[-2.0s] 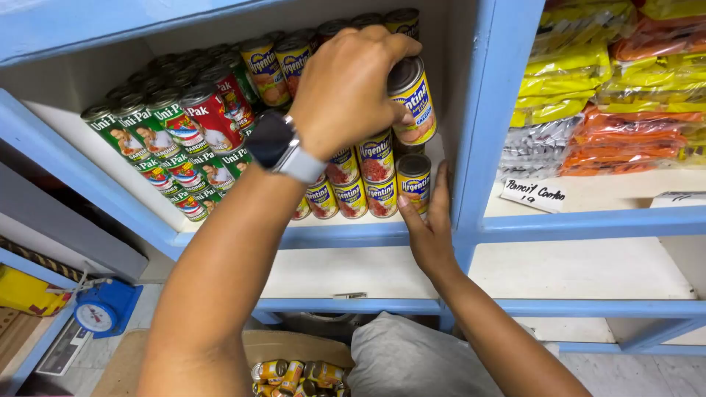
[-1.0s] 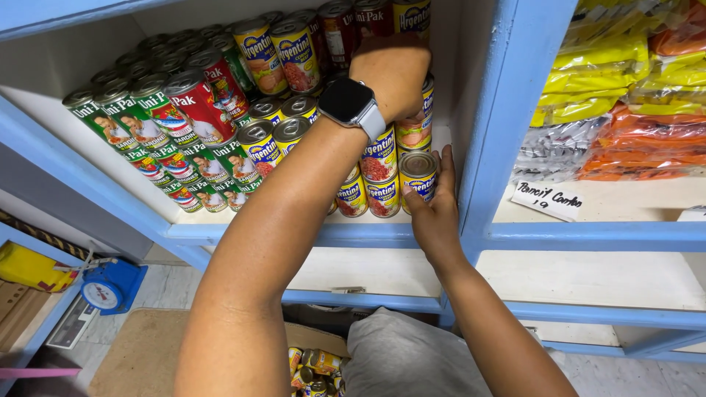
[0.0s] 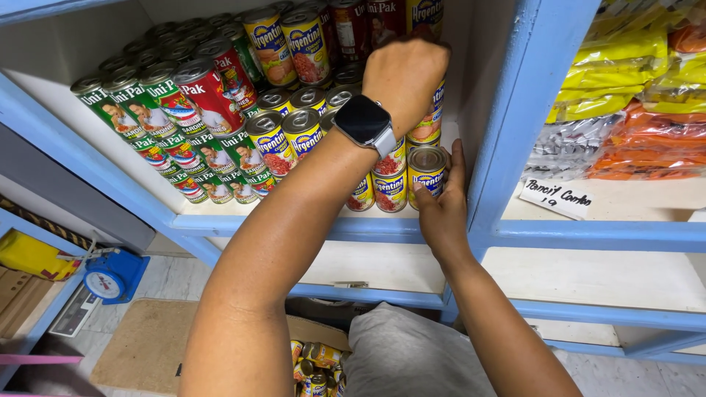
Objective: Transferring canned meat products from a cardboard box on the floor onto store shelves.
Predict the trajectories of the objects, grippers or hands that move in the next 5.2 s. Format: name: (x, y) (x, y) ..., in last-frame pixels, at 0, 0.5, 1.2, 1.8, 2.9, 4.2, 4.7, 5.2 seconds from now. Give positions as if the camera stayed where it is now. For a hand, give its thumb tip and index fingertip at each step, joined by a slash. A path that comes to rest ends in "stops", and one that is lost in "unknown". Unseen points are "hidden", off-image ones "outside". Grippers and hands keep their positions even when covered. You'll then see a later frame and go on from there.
left hand: (427, 87)/(430, 71) (428, 72)/(428, 67) (428, 70)/(426, 70) (426, 68)/(425, 66) (431, 71)/(428, 70) outside/(325, 391) (352, 391)/(353, 391) (325, 344)/(320, 342)
right hand: (418, 184)/(457, 141) (418, 185)/(458, 143) (416, 187)/(459, 145) (418, 184)/(468, 141) (418, 184)/(468, 140) (407, 296)/(432, 270) outside/(336, 386) outside/(320, 388)

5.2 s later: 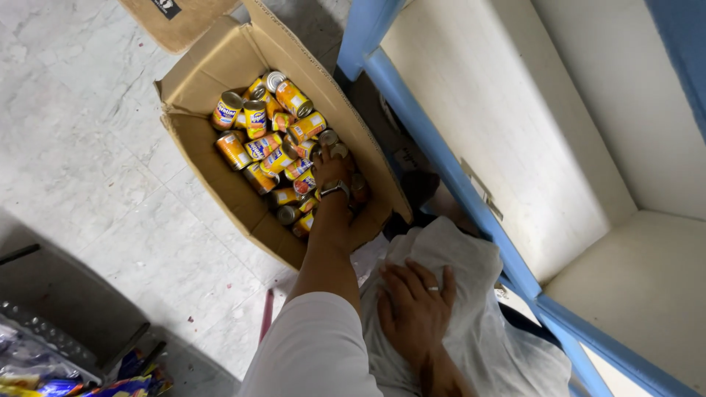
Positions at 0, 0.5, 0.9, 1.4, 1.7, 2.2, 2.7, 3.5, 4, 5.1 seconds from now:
yellow Argentina meat loaf can: hidden hidden (356, 198) (469, 331) outside outside outside outside outside outside
left hand: (344, 161)/(338, 151) (346, 167)/(334, 147) (331, 195)/(352, 197) (483, 284)/(491, 309) outside unknown
right hand: (384, 291)/(384, 271) (389, 289)/(389, 271) (401, 292)/(407, 270) (483, 394)/(558, 378) outside outside outside outside outside outside

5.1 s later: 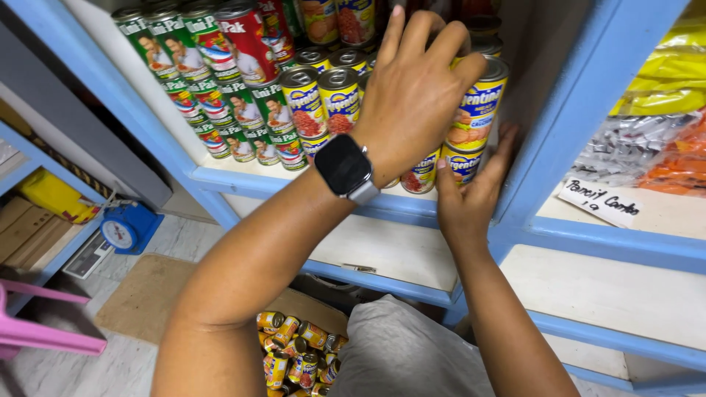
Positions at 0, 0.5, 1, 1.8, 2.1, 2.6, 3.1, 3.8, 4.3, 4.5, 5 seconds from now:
yellow Argentina corned beef can: hidden hidden hidden hidden (326, 348) (350, 324) (395, 310) (408, 39) (406, 19) (403, 22) (401, 27)
left hand: (458, 90)/(470, 67) (340, 304)/(338, 288) (331, 382)/(330, 373) (331, 370)/(319, 356) (318, 353)/(310, 343) (320, 341)/(313, 320) (352, 311)/(345, 309) (408, 65)/outside (406, 23)/outside (403, 30)/outside (401, 28)/outside
right hand: (442, 160)/(512, 128) (396, 279)/(426, 246) (365, 368)/(356, 355) (358, 351)/(351, 341) (365, 359)/(356, 348) (383, 332)/(367, 329) (427, 314)/(401, 292) (415, 184)/(453, 160) (423, 189)/(441, 175) (423, 188)/(435, 175) (430, 189)/(437, 175)

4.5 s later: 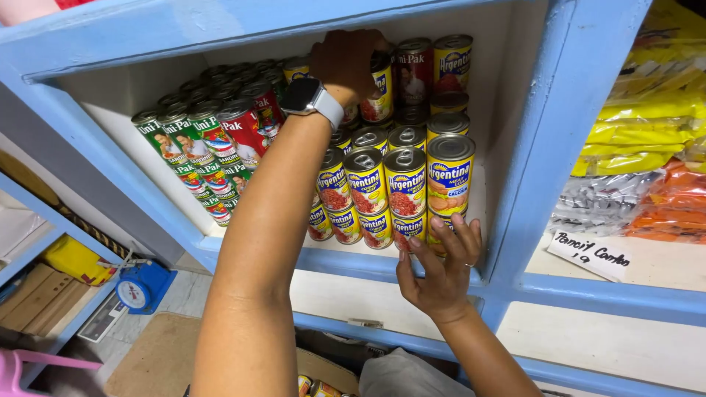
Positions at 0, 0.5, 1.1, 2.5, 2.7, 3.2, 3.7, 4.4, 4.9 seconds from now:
left hand: (377, 97)/(387, 48) (376, 95)/(388, 51) (373, 78)/(379, 60) outside outside outside/(309, 391) outside/(302, 391) outside/(316, 396) outside
right hand: (405, 249)/(411, 239) (411, 249)/(414, 238) (415, 247)/(416, 236) outside outside outside outside stops

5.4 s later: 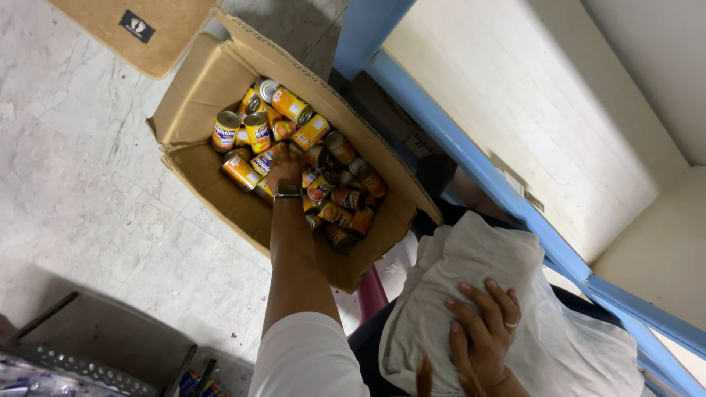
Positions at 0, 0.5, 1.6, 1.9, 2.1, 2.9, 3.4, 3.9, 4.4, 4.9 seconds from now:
yellow Argentina meat loaf can: (285, 172) (285, 168) (515, 331) outside hidden hidden hidden hidden hidden hidden
left hand: (296, 160)/(292, 142) (298, 185)/(292, 174) outside unknown
right hand: (458, 318)/(449, 304) (461, 313)/(454, 298) (526, 374)/(563, 338) outside outside outside outside outside outside outside

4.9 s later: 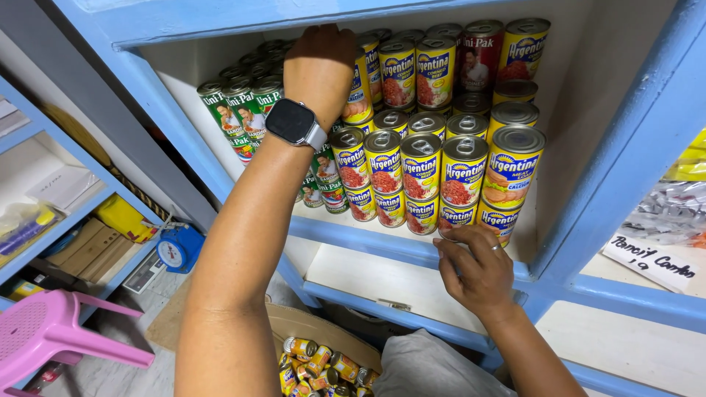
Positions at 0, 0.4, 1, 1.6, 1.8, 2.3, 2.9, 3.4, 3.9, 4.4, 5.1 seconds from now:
yellow Argentina meat loaf can: (356, 90) (355, 92) (358, 92) (355, 90) (355, 91) (356, 91) (357, 91) (354, 91) (335, 126) hidden hidden
left hand: (345, 54)/(346, 46) (344, 56)/(345, 48) (349, 65)/(351, 48) (344, 60)/(347, 42) (345, 66)/(347, 43) (348, 59)/(347, 44) (350, 50)/(349, 42) (347, 56)/(348, 44) (352, 248)/(351, 240) outside (285, 390)/(275, 374)
right hand: (444, 251)/(439, 240) (444, 250)/(437, 240) (442, 251)/(436, 240) (443, 251)/(436, 240) (443, 253)/(436, 241) (443, 252)/(436, 241) (444, 252)/(436, 240) (446, 254)/(436, 242) (453, 273)/(447, 268) outside outside

